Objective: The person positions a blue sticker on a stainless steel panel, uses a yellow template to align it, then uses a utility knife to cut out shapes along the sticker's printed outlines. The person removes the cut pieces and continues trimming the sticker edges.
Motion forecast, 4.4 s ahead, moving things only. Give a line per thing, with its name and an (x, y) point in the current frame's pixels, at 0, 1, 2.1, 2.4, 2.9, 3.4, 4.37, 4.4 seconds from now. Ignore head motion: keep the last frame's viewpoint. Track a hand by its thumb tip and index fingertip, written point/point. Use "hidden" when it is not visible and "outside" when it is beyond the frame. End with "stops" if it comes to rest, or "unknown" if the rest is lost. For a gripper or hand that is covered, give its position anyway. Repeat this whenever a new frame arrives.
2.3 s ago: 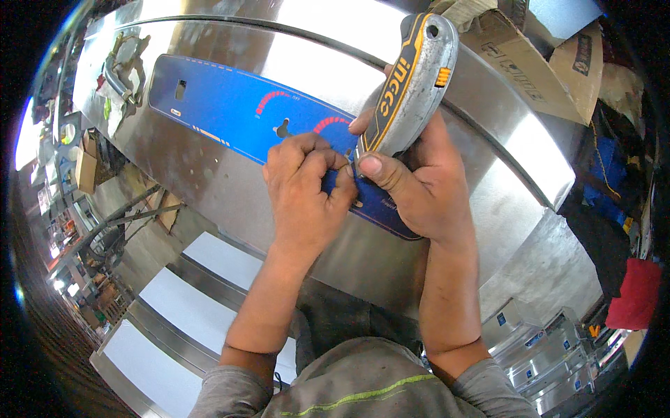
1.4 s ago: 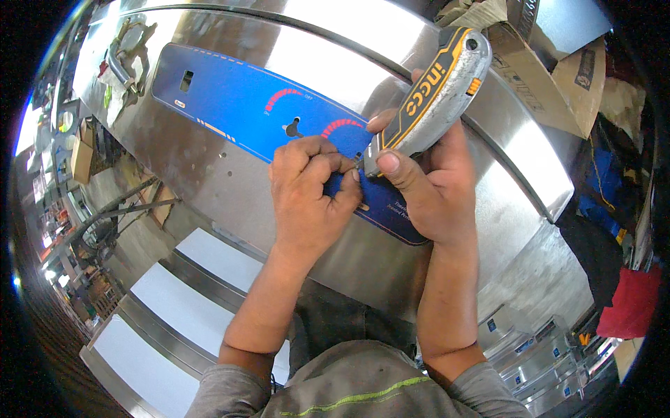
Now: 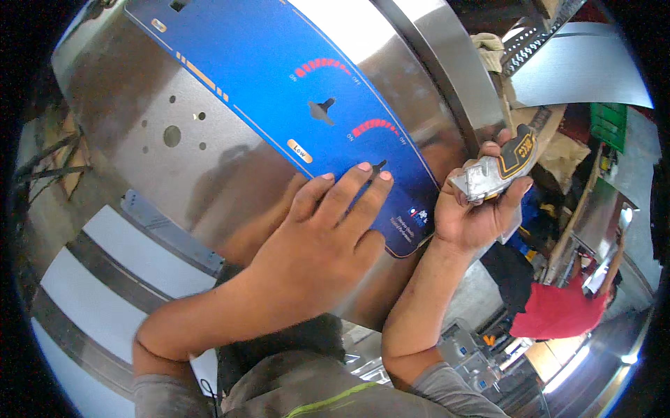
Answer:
grey and yellow utility knife: (499, 170) (503, 182) (482, 176) (464, 156) outside outside outside outside
left hand: (358, 249)/(356, 242) (384, 249)/(379, 236) (124, 169)/(116, 154) (67, 175)/(66, 154) (214, 5)/outside outside outside outside
right hand: (537, 190)/(509, 129) (532, 214)/(516, 145) (498, 203)/(486, 145) (456, 180)/(471, 118) (248, 0)/outside outside (219, 20)/outside (220, 22)/outside

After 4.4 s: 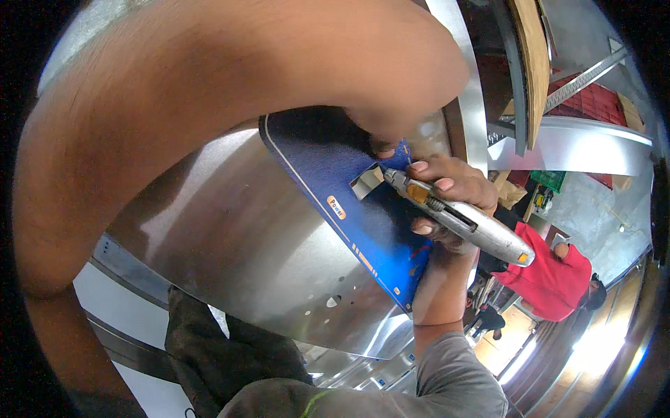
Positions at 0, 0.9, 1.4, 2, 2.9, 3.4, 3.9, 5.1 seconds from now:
grey and yellow utility knife: (459, 217) (471, 196) (468, 184) (473, 178) (480, 188) (462, 215) (461, 217) (457, 219)
left hand: (385, 121)/(399, 92) (406, 124)/(427, 93) (397, 113)/(403, 92) (418, 117)/(407, 106) (411, 104)/(406, 98) (420, 105)/(412, 98) (416, 105)/(411, 103) (409, 108)/(407, 94)
right hand: (403, 233)/(429, 185) (435, 234)/(468, 140) (418, 223)/(469, 135) (425, 210)/(457, 131) (460, 229)/(476, 155) (405, 219)/(464, 180) (413, 214)/(446, 182) (404, 212)/(439, 183)

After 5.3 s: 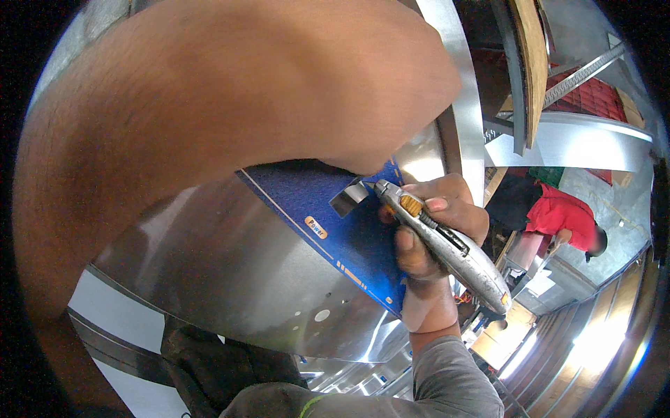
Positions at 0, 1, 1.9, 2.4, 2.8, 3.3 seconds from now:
grey and yellow utility knife: (445, 241) (446, 245) (446, 251) (446, 251) (444, 252) (466, 234)
left hand: (397, 117)/(396, 94) (365, 126)/(374, 98) (352, 141)/(369, 99) (357, 145)/(376, 99) (346, 146)/(367, 99) (348, 148)/(365, 102)
right hand: (386, 231)/(427, 200) (384, 230)/(429, 197) (386, 231)/(427, 203) (385, 232)/(427, 205) (384, 233)/(426, 206) (435, 268)/(457, 206)

